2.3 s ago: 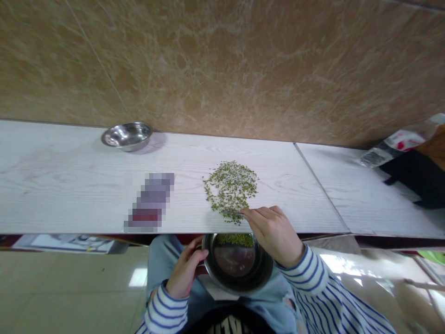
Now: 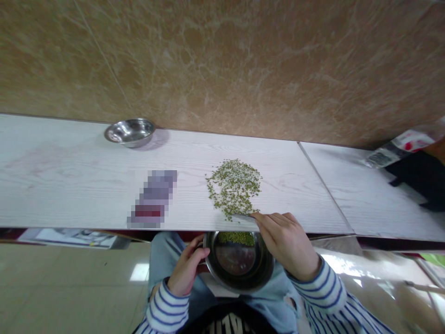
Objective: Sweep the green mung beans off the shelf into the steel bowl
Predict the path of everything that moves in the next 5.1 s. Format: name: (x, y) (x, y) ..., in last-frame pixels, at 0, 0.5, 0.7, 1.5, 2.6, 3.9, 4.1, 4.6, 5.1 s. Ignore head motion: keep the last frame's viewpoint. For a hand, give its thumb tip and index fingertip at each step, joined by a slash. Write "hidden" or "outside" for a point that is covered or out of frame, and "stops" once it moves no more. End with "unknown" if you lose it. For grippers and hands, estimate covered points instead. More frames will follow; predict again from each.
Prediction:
thin metal tweezers: (248, 218) (251, 219) (247, 218) (247, 221) (244, 220) (241, 220) (239, 219) (235, 225) (239, 230)
right hand: (258, 222)/(250, 215) (262, 224)/(253, 218) (259, 224)/(250, 217) (259, 225)/(250, 218) (257, 224)/(248, 218) (254, 224)/(246, 218) (253, 223)/(243, 217) (249, 227)/(238, 224) (254, 234)/(244, 229)

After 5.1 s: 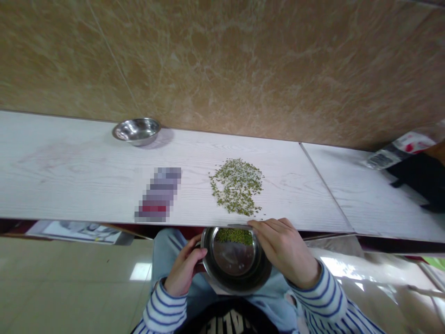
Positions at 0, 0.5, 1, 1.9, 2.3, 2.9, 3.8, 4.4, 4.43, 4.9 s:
thin metal tweezers: (241, 225) (255, 209) (249, 213) (257, 221) (257, 218) (257, 218) (249, 218) (251, 215) stops
right hand: (256, 229)/(246, 225) (267, 215)/(259, 209) (262, 220)/(253, 212) (269, 227)/(260, 220) (269, 223)/(260, 218) (268, 224)/(260, 218) (261, 224)/(252, 217) (264, 220)/(255, 215) (264, 219)/(256, 214) (263, 218)/(255, 212)

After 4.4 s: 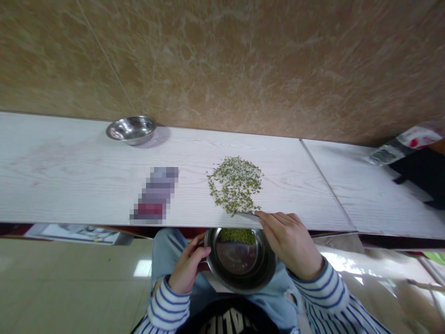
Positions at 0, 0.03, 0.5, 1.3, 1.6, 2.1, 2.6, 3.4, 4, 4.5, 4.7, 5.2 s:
thin metal tweezers: (250, 215) (250, 214) (250, 212) (263, 217) (263, 219) (265, 218) (263, 220) (261, 219) (261, 215) (259, 217) stops
right hand: (263, 221)/(254, 216) (263, 220)/(254, 215) (262, 219)/(254, 212) (273, 223)/(264, 217) (274, 225)/(264, 219) (277, 226)/(266, 218) (274, 226)/(264, 220) (272, 225)/(262, 218) (273, 221)/(263, 215) (271, 223)/(261, 217) stops

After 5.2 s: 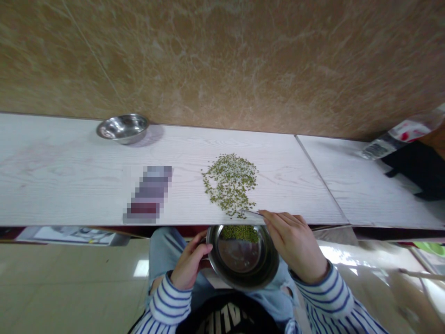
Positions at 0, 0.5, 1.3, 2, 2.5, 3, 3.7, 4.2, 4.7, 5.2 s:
thin metal tweezers: (257, 214) (254, 216) (249, 215) (245, 215) (242, 216) (241, 217) (241, 214) (239, 215) (237, 216) (236, 221)
right hand: (268, 220)/(257, 214) (266, 222)/(256, 216) (261, 220)/(252, 214) (258, 220)/(249, 215) (257, 221)/(247, 216) (254, 222)/(244, 215) (253, 219)/(244, 213) (250, 220)/(242, 213) (249, 220)/(239, 215) (248, 222)/(239, 220)

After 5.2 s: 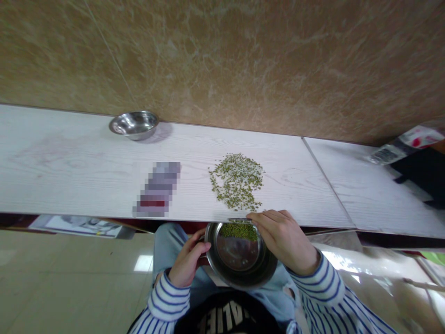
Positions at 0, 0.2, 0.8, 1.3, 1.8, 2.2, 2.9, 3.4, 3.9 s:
thin metal tweezers: (243, 219) (243, 221) (249, 210) (246, 198) (245, 202) (244, 206) (246, 212) (242, 209) (239, 209)
right hand: (255, 221)/(245, 219) (257, 223)/(246, 221) (262, 216)/(254, 211) (259, 205)/(251, 198) (256, 210)/(248, 203) (255, 212)/(246, 204) (256, 218)/(246, 211) (255, 215)/(245, 208) (253, 213)/(244, 207)

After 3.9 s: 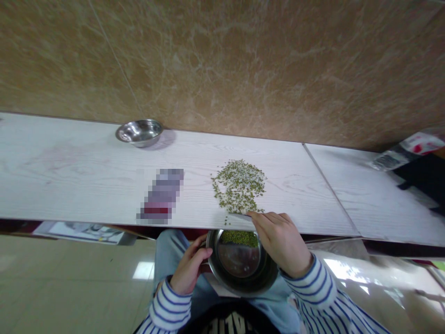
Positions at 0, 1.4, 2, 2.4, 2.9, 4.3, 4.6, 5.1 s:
thin metal tweezers: (242, 216) (245, 209) (259, 216) (258, 220) (254, 221) (234, 222) (233, 226) (230, 223)
right hand: (255, 220)/(246, 214) (259, 214)/(250, 209) (270, 224)/(261, 217) (270, 226)/(261, 220) (268, 229)/(259, 221) (248, 227)/(239, 222) (248, 231)/(238, 226) (244, 228)/(234, 224)

